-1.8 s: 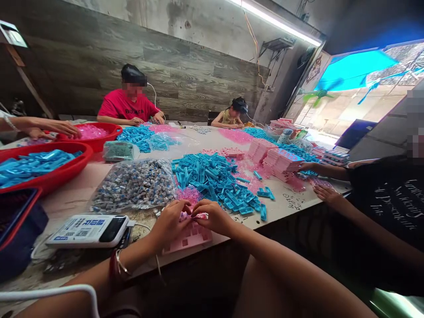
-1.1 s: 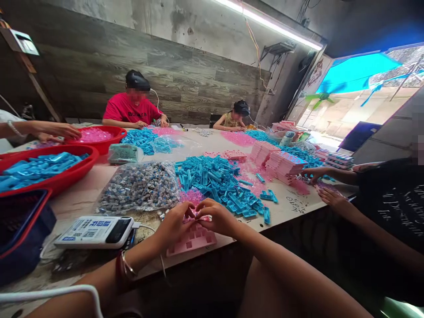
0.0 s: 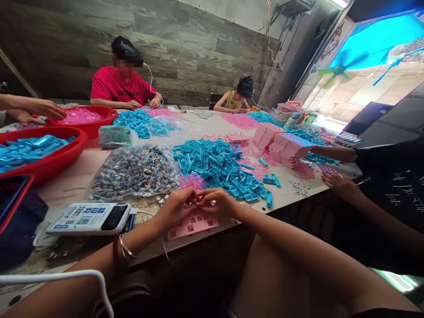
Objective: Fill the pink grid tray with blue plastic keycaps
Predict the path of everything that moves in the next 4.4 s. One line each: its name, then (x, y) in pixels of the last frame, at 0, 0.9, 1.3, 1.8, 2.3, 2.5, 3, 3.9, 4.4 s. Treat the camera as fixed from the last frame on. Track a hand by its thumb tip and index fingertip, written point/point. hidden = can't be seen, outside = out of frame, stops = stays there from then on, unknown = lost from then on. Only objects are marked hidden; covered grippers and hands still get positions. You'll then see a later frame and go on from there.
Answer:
left hand: (196, 205)/(195, 204) (195, 205)/(198, 204) (166, 185)/(171, 186) (157, 203)/(164, 199) (160, 198)/(163, 197) (169, 196)/(168, 193) (202, 201)/(209, 201) stops
right hand: (199, 208)/(200, 211) (198, 207)/(203, 211) (205, 189)/(199, 188) (200, 193)/(193, 193) (209, 192)/(203, 191) (211, 199)/(206, 195) (213, 201)/(209, 200) (214, 203)/(210, 203) (212, 201)/(207, 199)

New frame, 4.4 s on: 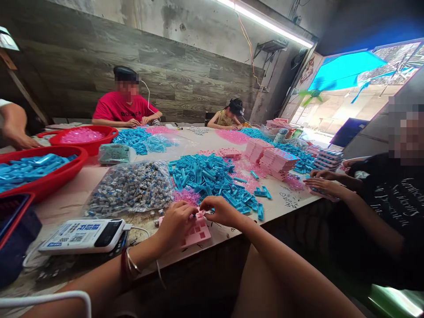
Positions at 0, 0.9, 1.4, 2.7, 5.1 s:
left hand: (196, 218)/(199, 215) (196, 217)/(198, 214) (186, 213)/(188, 214) (190, 216)/(191, 211) unknown

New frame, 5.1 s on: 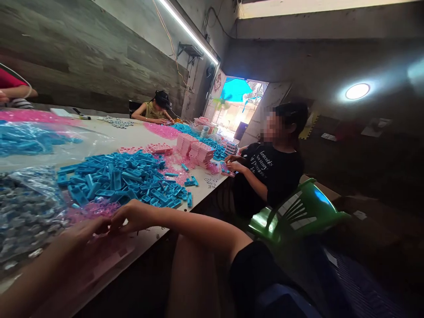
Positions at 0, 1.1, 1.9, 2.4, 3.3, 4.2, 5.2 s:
right hand: (115, 231)/(111, 234) (101, 242)/(108, 230) (106, 226)/(106, 226) (109, 222)/(97, 224) (135, 215)/(127, 216) (126, 227)/(117, 226) (132, 217)/(126, 216)

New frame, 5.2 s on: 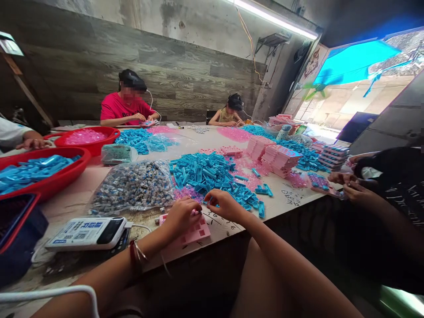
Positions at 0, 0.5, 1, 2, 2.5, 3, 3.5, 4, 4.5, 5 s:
left hand: (199, 213)/(201, 213) (199, 214)/(202, 214) (197, 214)/(199, 207) (200, 212)/(200, 208) (198, 213)/(198, 209) (167, 224)/(171, 217) (166, 226)/(176, 214) (177, 220)/(174, 215) stops
right hand: (210, 206)/(206, 203) (210, 207)/(205, 205) (203, 212)/(198, 210) (201, 215)/(199, 216) (203, 214)/(197, 216) (193, 208)/(190, 207) (182, 224)/(174, 211) (188, 219)/(180, 210) (186, 223)/(179, 207) (186, 224)/(176, 209)

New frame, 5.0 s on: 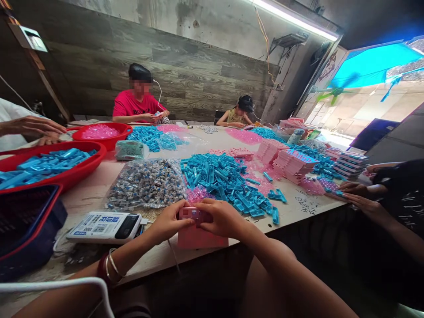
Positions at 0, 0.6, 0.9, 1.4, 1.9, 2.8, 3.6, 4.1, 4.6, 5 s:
pink grid tray: (202, 227) (210, 239) (205, 238) stops
left hand: (196, 221)/(192, 215) (181, 221)/(178, 217) (180, 225)/(181, 226) (193, 226)/(195, 227) (198, 238)/(200, 239) (195, 234)/(199, 240) (195, 234)/(199, 239) (193, 243)/(200, 232) (193, 247)/(200, 225) (190, 243)/(194, 225)
right hand: (201, 225)/(191, 209) (205, 235)/(198, 221) (201, 232)/(194, 218) (203, 209)/(197, 206) (202, 207)/(199, 204) (210, 204)/(204, 202) (209, 206)/(203, 204) (210, 209)/(203, 207) (205, 231)/(200, 225) (198, 234)/(196, 234)

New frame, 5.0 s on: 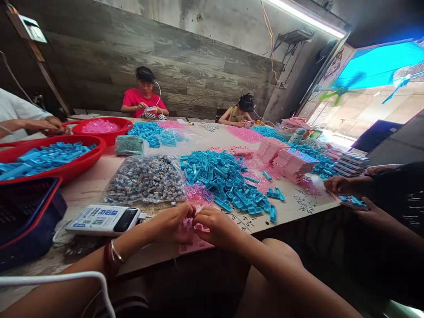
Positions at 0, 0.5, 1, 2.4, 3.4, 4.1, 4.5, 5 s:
left hand: (187, 237)/(192, 220) (189, 236)/(192, 221) (193, 229)/(191, 223) (190, 227)/(192, 215) (191, 225)/(199, 212) (194, 215)/(192, 209) (183, 207)/(185, 207) (157, 187)/(161, 186)
right hand: (196, 230)/(193, 229) (196, 229)/(195, 232) (196, 229)/(195, 233) (196, 228)/(195, 226) (192, 238)/(191, 227) (187, 234)/(190, 219) (200, 227)/(191, 215) (219, 202)/(211, 198)

